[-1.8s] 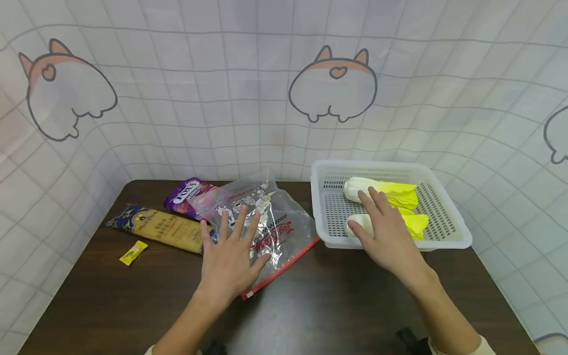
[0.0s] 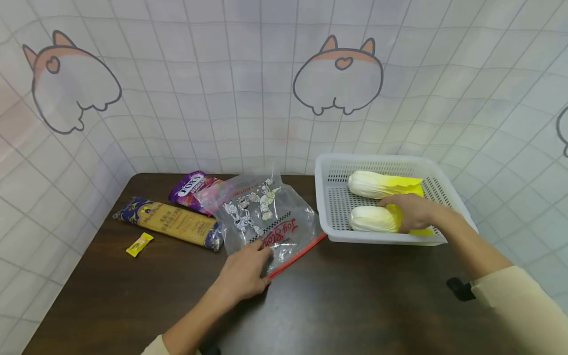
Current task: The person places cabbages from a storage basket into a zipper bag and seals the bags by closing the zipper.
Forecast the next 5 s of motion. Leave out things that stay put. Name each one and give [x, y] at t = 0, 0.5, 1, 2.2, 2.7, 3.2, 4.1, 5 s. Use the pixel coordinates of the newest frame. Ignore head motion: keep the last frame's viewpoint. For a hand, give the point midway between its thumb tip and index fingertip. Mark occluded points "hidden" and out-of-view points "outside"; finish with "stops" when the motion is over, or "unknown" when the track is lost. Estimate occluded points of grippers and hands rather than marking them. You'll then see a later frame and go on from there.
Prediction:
clear zipper bag with red seal: [267, 219] [267, 218] [266, 216] [260, 206] [259, 202] [261, 197] [255, 196] [259, 196]
yellow and white napa cabbage: [390, 220] [389, 219] [390, 216] [387, 201] [366, 216] [333, 234] [309, 249] [294, 224]
left hand: [270, 265] [268, 271] [259, 262] [236, 230] [230, 218] [228, 209] [237, 205] [251, 215]
right hand: [382, 219] [381, 219] [384, 216] [378, 196] [357, 208] [327, 223] [304, 233] [295, 221]

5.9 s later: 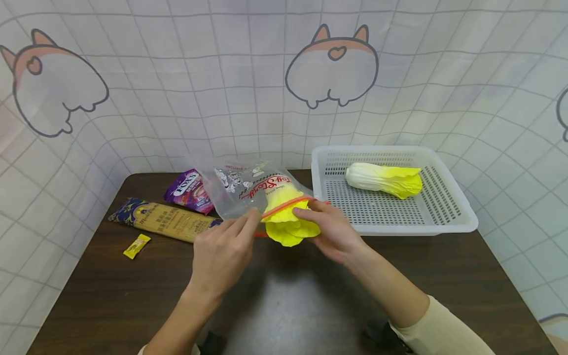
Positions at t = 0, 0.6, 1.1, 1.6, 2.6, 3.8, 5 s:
clear zipper bag with red seal: [253, 193] [253, 193] [239, 193] [238, 193] [254, 200] stops
yellow and white napa cabbage: [284, 208] [277, 199] [262, 195] [259, 193] [267, 201] [271, 205] [270, 208]
left hand: [256, 217] [252, 214] [242, 209] [247, 215] [248, 211] [248, 207] [247, 199]
right hand: [293, 204] [284, 196] [272, 192] [268, 191] [276, 197] [270, 221] [345, 169]

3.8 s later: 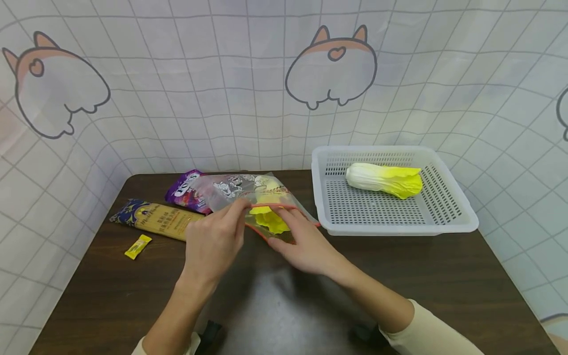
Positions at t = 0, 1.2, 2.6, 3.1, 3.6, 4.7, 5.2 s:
yellow and white napa cabbage: [384, 179] [384, 179] [385, 179] [384, 180] [383, 182] [386, 176] [377, 171]
right hand: [270, 221] [345, 170] [381, 177] [379, 179] [378, 181] [378, 173] [369, 170]

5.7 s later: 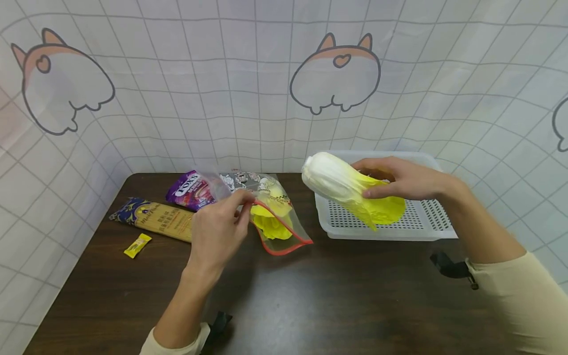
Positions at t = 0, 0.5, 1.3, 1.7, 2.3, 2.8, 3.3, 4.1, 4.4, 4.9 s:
clear zipper bag with red seal: [258, 205] [256, 202] [257, 200] [256, 200] [257, 198] [252, 199] stops
yellow and white napa cabbage: [354, 189] [332, 236] [314, 265] [310, 255] [294, 243] [280, 231] [272, 220] [260, 203] [256, 199] [252, 200]
left hand: [254, 200] [252, 201] [254, 203] [256, 206] [263, 211] [266, 216] [273, 221] [280, 227] stops
right hand: [349, 186] [328, 226] [311, 251] [309, 243] [295, 236] [288, 233] [278, 224] [271, 215] [267, 209] [263, 204]

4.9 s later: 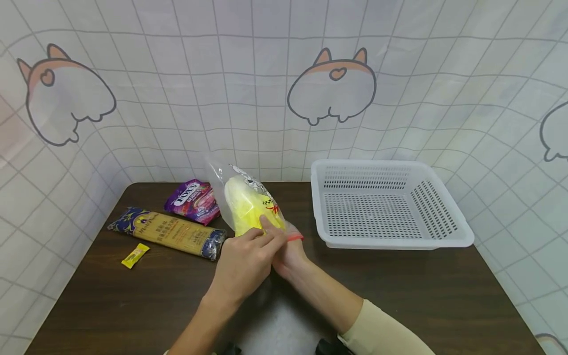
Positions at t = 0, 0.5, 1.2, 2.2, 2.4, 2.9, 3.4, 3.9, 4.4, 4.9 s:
clear zipper bag with red seal: [250, 209] [245, 215] [244, 213] [252, 226] [252, 223] [257, 217] stops
yellow and white napa cabbage: hidden hidden hidden hidden [282, 229] [286, 223] [290, 220] [291, 221] [283, 219] [278, 235]
yellow and white napa cabbage: [250, 208] [246, 213] [236, 206] [252, 229] [251, 224] [250, 217] [252, 218] [255, 219] [253, 217] [247, 222]
left hand: [277, 236] [275, 236] [277, 242] [253, 205] [248, 200] [241, 189] [234, 181] [226, 201] [218, 197] [217, 195]
right hand: [262, 212] [263, 216] [261, 223] [264, 225] [273, 225] [297, 227] [304, 218] [304, 208] [271, 196] [230, 194]

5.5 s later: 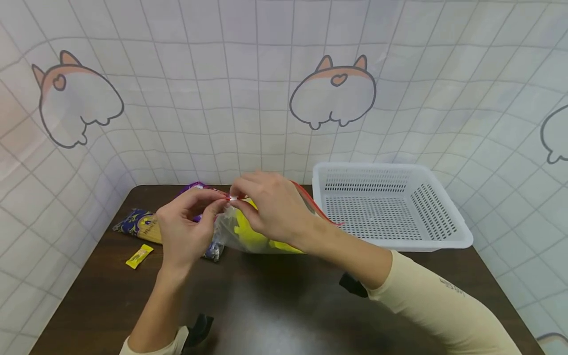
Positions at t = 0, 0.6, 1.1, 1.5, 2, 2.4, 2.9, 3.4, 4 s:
clear zipper bag with red seal: [263, 219] [263, 221] [259, 220] [258, 218] [257, 216] [258, 213] [257, 203] [258, 188] [260, 228]
yellow and white napa cabbage: [284, 240] [283, 227] [285, 219] [282, 218] [280, 216] [281, 211] [280, 204] [279, 185] [281, 222]
yellow and white napa cabbage: [249, 226] [252, 223] [247, 222] [243, 221] [241, 219] [243, 216] [244, 210] [247, 187] [246, 227]
left hand: [226, 198] [212, 192] [198, 187] [191, 184] [191, 179] [190, 178] [193, 166] [200, 179] [209, 256]
right hand: [235, 202] [266, 198] [294, 198] [310, 195] [320, 190] [315, 182] [310, 165] [310, 171] [316, 241]

